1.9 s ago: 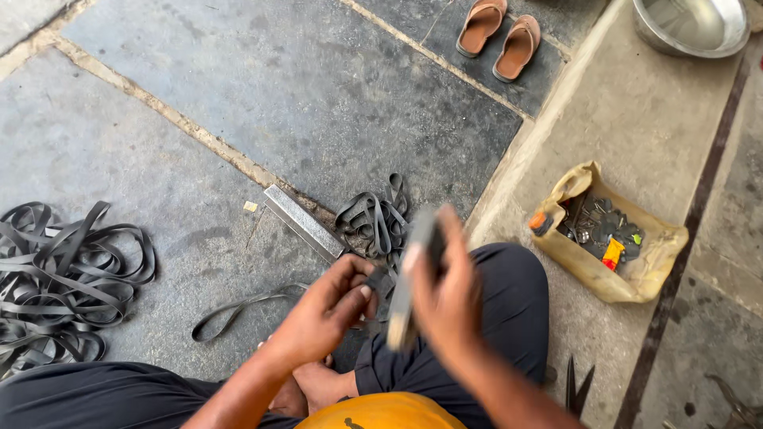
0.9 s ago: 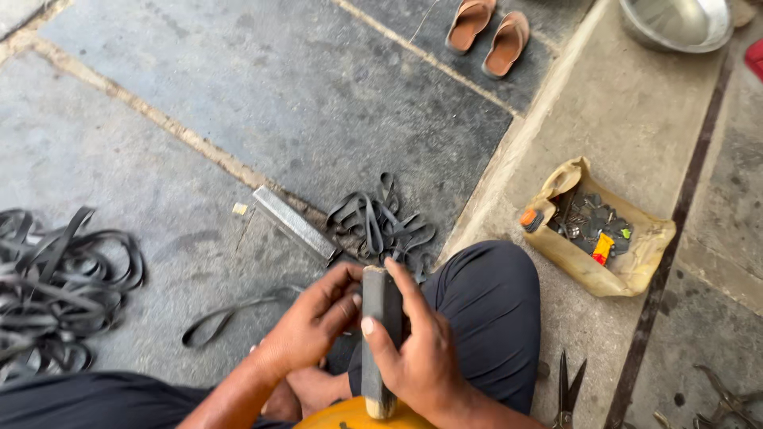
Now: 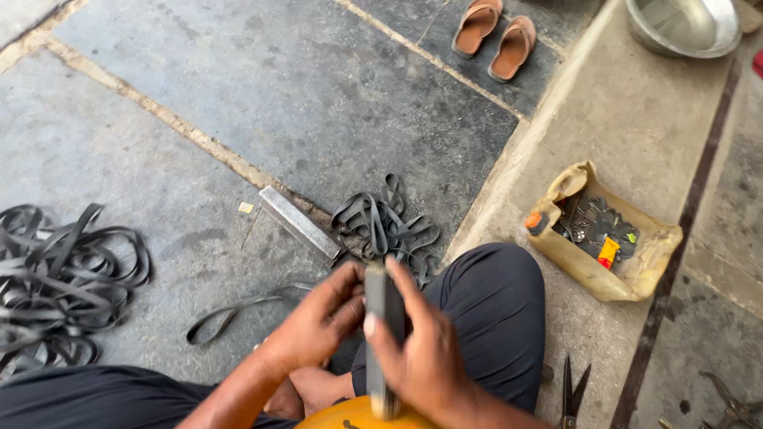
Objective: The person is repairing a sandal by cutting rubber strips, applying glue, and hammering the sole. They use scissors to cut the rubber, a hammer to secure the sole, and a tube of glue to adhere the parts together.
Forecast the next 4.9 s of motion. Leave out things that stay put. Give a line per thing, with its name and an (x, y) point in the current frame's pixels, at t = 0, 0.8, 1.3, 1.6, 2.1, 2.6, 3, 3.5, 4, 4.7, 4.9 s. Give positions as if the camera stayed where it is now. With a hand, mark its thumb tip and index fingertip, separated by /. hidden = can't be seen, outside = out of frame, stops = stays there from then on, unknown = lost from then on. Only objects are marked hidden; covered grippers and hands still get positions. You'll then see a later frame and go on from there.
dark rectangular sanding block: (384, 337) (391, 319) (389, 333) (423, 244) (406, 291) (381, 332) (521, 255) (549, 317) stops
long black rubber strip: (359, 293) (362, 282) (363, 281) (377, 281) (372, 276) (354, 282) (311, 248) (363, 268) (366, 282) (361, 275) (382, 279)
left hand: (370, 298)/(378, 288) (360, 291)/(373, 280) (366, 293)/(378, 278) (367, 293)/(378, 279) (364, 288)/(374, 277) (358, 291)/(372, 276) (314, 256)/(321, 254) (359, 276)/(368, 265) (364, 292)/(357, 238) (348, 264)/(378, 283) (374, 295)/(383, 303)
right hand: (380, 297)/(405, 240) (391, 283)/(421, 227) (392, 283)/(421, 232) (414, 237)/(445, 198) (408, 266)/(440, 219) (377, 286)/(404, 226) (514, 249)/(535, 206) (542, 270)/(565, 246) (414, 229)/(433, 199) (367, 295)/(377, 289) (383, 279)/(392, 277)

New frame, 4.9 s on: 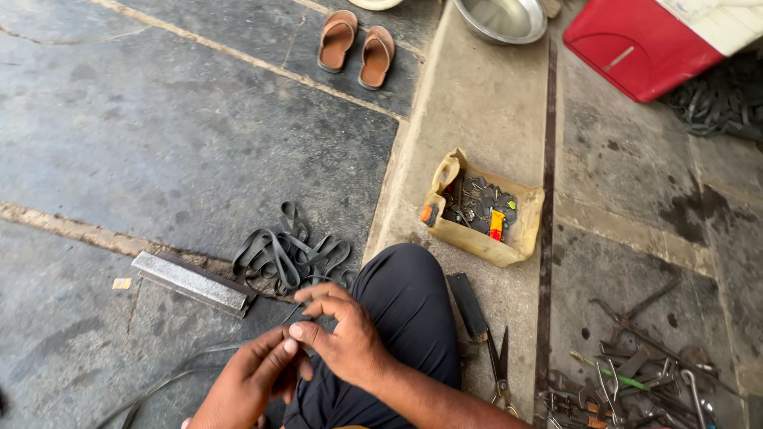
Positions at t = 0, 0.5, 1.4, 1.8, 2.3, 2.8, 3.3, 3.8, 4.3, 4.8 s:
long black rubber strip: (296, 328) (310, 333) (295, 332) (276, 326) (278, 328) (277, 325) (275, 320) (272, 341) (133, 311) (216, 297)
yellow and red glue tube: (496, 224) (496, 224) (501, 185) (301, 322) (305, 331) (305, 327) (303, 329) (306, 340) (269, 273) (239, 251)
small black tube cap: hidden hidden hidden (337, 304) (332, 321) (339, 311) (465, 251) (482, 299) (482, 299) hidden
left hand: (292, 345)/(305, 350) (300, 340)/(308, 355) (289, 336)/(295, 343) (268, 333)/(282, 326) (270, 331)/(281, 332) (269, 330)/(281, 327) (268, 325)/(279, 330) (278, 333)/(286, 337) (144, 311)/(151, 306) (213, 303)/(217, 308)
right hand: (293, 330)/(304, 323) (326, 304)/(327, 306) (499, 204)/(504, 197) (315, 306)/(319, 303) (328, 310)/(318, 293) (335, 315)/(329, 301) (467, 261)/(469, 253) (399, 281)/(398, 265) (280, 274)/(272, 266) (234, 254)/(236, 243)

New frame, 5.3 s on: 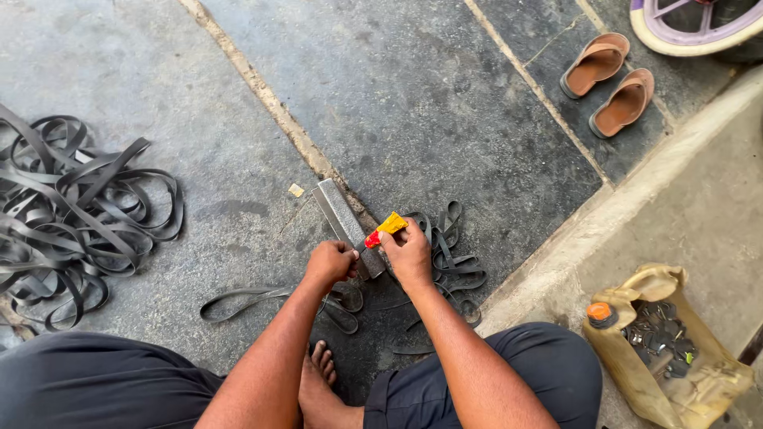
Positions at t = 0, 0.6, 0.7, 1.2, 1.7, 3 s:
long black rubber strip: (359, 250) (356, 252) (357, 253) (357, 250) (361, 250) (439, 335)
yellow and red glue tube: (385, 230) (374, 237) (373, 239) (377, 233) (385, 231) (473, 329)
left hand: (356, 252)/(355, 262) (355, 253)/(354, 261) (356, 253)/(355, 262) (355, 253)/(354, 262) (355, 254)/(354, 263) (449, 303)/(452, 308)
right hand: (382, 232)/(386, 224) (370, 242)/(378, 227) (369, 244)/(376, 228) (372, 239)/(382, 225) (381, 234)/(389, 220) (623, 413)/(632, 411)

